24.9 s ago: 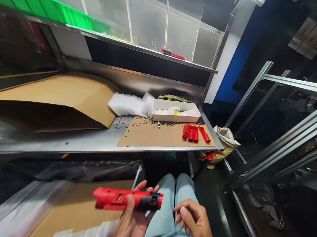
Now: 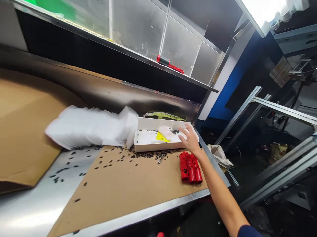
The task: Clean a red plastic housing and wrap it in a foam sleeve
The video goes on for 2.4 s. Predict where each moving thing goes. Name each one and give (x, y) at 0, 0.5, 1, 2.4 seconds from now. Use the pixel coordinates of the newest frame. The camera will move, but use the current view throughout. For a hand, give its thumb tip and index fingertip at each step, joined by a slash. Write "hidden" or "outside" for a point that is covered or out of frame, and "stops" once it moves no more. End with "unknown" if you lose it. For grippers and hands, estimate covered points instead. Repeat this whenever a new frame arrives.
orange air blow gun: hidden (212, 196) (271, 212) outside
right hand: (180, 136)/(180, 129) (214, 198)/(213, 199) (270, 210)/(261, 198) outside

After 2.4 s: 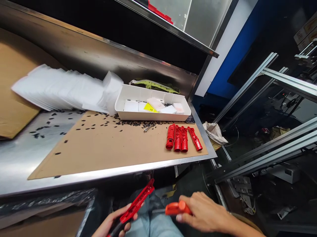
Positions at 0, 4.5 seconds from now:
left hand: (133, 205)/(134, 208) (93, 86)/(92, 89)

